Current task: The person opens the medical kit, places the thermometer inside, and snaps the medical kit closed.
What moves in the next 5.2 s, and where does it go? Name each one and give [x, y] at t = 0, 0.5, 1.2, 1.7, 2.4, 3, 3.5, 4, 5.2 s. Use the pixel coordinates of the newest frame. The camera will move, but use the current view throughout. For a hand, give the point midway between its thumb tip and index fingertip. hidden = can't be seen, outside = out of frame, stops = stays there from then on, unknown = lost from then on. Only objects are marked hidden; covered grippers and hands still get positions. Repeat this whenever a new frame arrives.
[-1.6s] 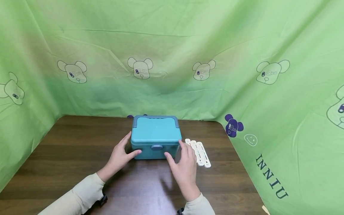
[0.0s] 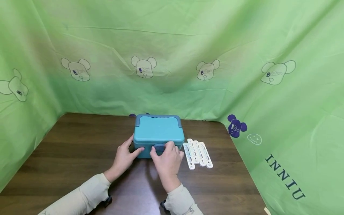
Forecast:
left hand: [149, 140] [149, 140] [149, 140] [148, 140] [147, 138] [146, 138] [146, 134] [147, 129] [148, 111]
right hand: [168, 148] [169, 151] [171, 155] [176, 155] [193, 144] [191, 144] [192, 140] [194, 133] [194, 116]

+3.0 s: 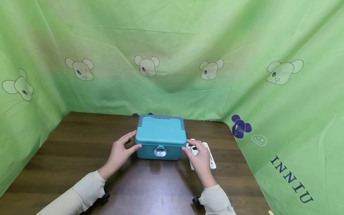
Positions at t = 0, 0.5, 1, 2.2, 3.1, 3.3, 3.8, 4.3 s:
teal medical kit box: [161, 139] [161, 139] [162, 138] [162, 135] [163, 133] [162, 132] [162, 134] [161, 136]
left hand: [148, 138] [148, 134] [149, 129] [150, 111] [153, 110] [152, 113] [150, 116] [150, 119]
right hand: [193, 144] [195, 141] [197, 134] [197, 117] [192, 118] [192, 118] [192, 121] [191, 125]

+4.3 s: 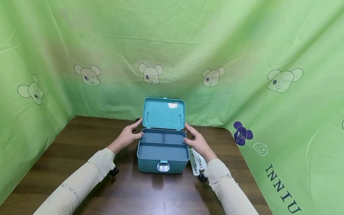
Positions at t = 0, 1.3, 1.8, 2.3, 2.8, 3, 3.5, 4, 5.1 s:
left hand: [152, 125] [152, 127] [152, 127] [151, 128] [151, 136] [151, 140] [151, 146] stops
right hand: [193, 131] [192, 132] [193, 133] [193, 135] [195, 142] [196, 146] [197, 152] [211, 157] [221, 169]

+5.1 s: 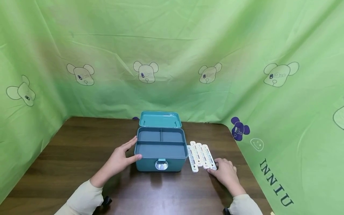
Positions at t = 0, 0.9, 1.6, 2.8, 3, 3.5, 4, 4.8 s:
white cased thermometer: [209, 157] [213, 152] [207, 135] [170, 146] [166, 148] [159, 150] [155, 151] [153, 154]
right hand: [220, 166] [229, 160] [227, 140] [192, 143] [187, 145] [180, 146] [177, 148] [175, 153]

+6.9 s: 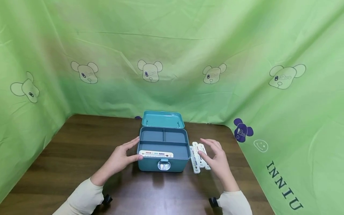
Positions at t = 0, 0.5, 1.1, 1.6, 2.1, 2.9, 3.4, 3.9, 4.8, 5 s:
white cased thermometer: [204, 155] [204, 155] [204, 155] [207, 156] [206, 156] [208, 150] [204, 141] [192, 141] [180, 146] [177, 146]
right hand: [208, 146] [215, 154] [217, 159] [216, 165] [218, 166] [224, 159] [223, 150] [215, 144] [201, 144] [199, 143]

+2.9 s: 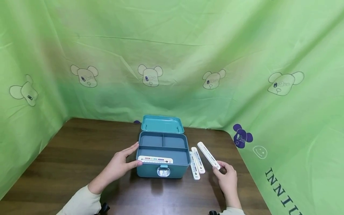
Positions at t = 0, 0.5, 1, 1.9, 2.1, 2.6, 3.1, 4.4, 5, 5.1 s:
white cased thermometer: [209, 155] [206, 147] [194, 147] [180, 151] [178, 151] [173, 151] [167, 152] [158, 154] stops
right hand: [224, 165] [223, 155] [215, 150] [201, 150] [199, 148] [195, 148] [190, 151] [181, 156] stops

